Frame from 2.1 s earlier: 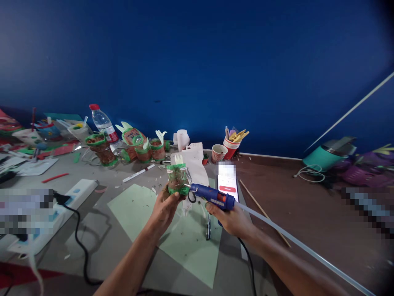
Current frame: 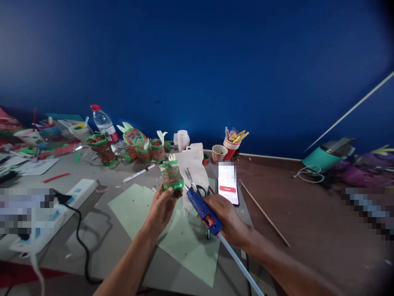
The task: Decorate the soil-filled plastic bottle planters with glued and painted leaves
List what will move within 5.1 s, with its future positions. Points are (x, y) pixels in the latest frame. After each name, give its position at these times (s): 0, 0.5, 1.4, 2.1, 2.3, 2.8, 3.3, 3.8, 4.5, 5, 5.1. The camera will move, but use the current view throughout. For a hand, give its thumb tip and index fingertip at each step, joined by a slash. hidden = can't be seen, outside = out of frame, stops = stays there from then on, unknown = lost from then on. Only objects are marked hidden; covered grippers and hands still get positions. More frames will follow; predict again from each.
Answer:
blue hot glue gun: (204, 210) (204, 201) (203, 205) (206, 205) stops
left hand: (173, 188)/(175, 183) (171, 186)/(170, 177) (173, 188)/(171, 177) (175, 187)/(172, 177) (175, 188)/(172, 177) (174, 188)/(172, 178) (174, 188)/(172, 178) (174, 187)/(172, 180) (175, 189)/(174, 180) (178, 190)/(177, 180) (178, 190)/(177, 180)
right hand: (205, 216)/(200, 210) (212, 211)/(208, 200) (204, 201)/(203, 204) (192, 211)/(190, 211) (191, 211)/(191, 211) (191, 212)/(190, 212) (192, 213)/(190, 214) (191, 214)/(191, 213) (198, 195)/(196, 190) (198, 187)/(198, 186) (198, 187)/(199, 186)

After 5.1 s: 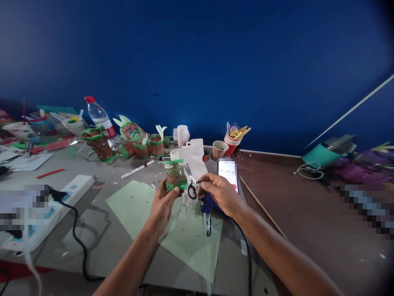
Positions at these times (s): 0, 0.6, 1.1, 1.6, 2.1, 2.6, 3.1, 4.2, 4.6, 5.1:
soil-filled bottle planter with green trim: (175, 176) (178, 176) (182, 178) (184, 179) (185, 179) (186, 179) stops
small pale green paper leaf: (197, 183) (196, 183) (194, 186) (192, 187) stops
left hand: (179, 187)/(177, 177) (181, 188)/(177, 176) (186, 191)/(181, 177) (188, 193)/(182, 178) (189, 193)/(183, 178) (190, 194)/(183, 178) (190, 195)/(183, 179) stops
right hand: (199, 184)/(200, 183) (200, 185)/(200, 185) (199, 185)/(201, 175) (198, 185)/(202, 174) (197, 186)/(201, 175) stops

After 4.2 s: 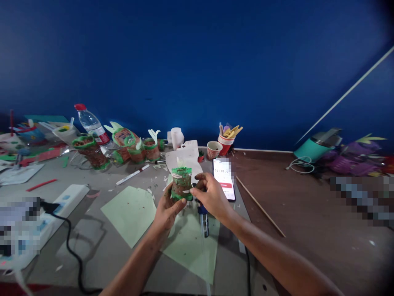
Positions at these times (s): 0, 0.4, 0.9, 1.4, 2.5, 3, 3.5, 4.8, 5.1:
left hand: (186, 198)/(180, 182) (186, 198)/(179, 182) (187, 199)/(179, 182) (188, 199)/(179, 182) (184, 196)/(180, 182) (178, 194)/(183, 186) (181, 195)/(181, 184) stops
right hand: (193, 189)/(195, 179) (192, 189)/(195, 179) (192, 189)/(195, 179) (193, 190)/(195, 179) (193, 184)/(193, 177) (189, 191)/(190, 183) stops

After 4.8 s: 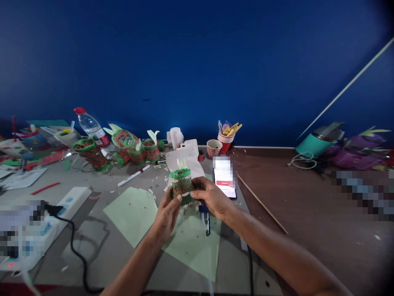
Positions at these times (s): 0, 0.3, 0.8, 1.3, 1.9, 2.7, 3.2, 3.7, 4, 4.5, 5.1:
soil-filled bottle planter with green trim: (182, 185) (181, 184) (179, 183) (174, 180) (172, 179) (174, 180) (175, 181) (176, 180) (173, 179) stops
small pale green paper leaf: (185, 194) (183, 192) (180, 189) (174, 185) (175, 185) (178, 185) (179, 186) (179, 186) (176, 184) stops
left hand: (182, 195)/(181, 186) (181, 196)/(182, 185) (178, 194)/(181, 184) (171, 189)/(175, 182) (173, 189)/(175, 181) (175, 190)/(176, 180) (175, 189)/(176, 181) (175, 189)/(177, 181) (173, 189)/(176, 181) stops
right hand: (190, 194)/(190, 184) (188, 192)/(190, 182) (191, 197)/(190, 181) (196, 189)/(196, 175) (212, 165)/(209, 167) (197, 179)/(196, 185) (200, 188)/(197, 185) (195, 184)/(194, 185) (201, 180)/(201, 187) (199, 185)/(198, 182) (200, 172)/(204, 181)

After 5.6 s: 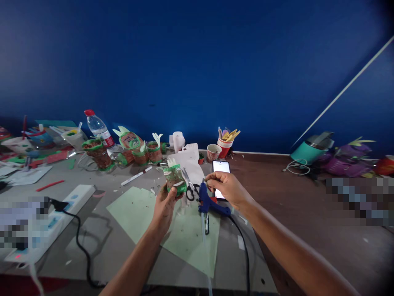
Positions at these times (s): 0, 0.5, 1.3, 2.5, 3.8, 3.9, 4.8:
blue hot glue gun: (206, 200) (206, 200) (206, 200) (206, 200) (207, 200) (207, 200) (218, 183)
left hand: (175, 186)/(176, 181) (175, 187)/(178, 181) (176, 186)/(177, 181) (173, 186)/(174, 179) (176, 189)/(177, 179) (177, 189)/(178, 180) (183, 190)/(174, 181)
right hand: (208, 183)/(206, 182) (198, 191)/(199, 191) (194, 193)/(194, 195) (213, 199)/(209, 192) (218, 211)/(212, 194) (218, 213)/(212, 198) (215, 195)/(214, 190)

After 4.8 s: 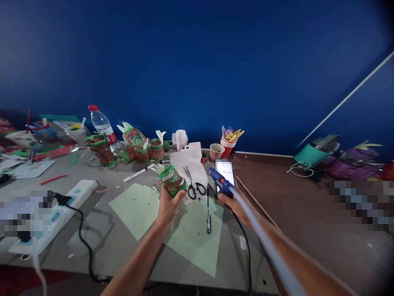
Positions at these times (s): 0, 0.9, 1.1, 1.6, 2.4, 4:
blue hot glue gun: (222, 183) (212, 193) (210, 196) (207, 198) (206, 200) (205, 202)
right hand: (218, 194)/(217, 189) (203, 207)/(202, 201) (202, 210)/(202, 205) (202, 213)/(204, 209) (201, 211)/(207, 210) (200, 211)/(206, 211)

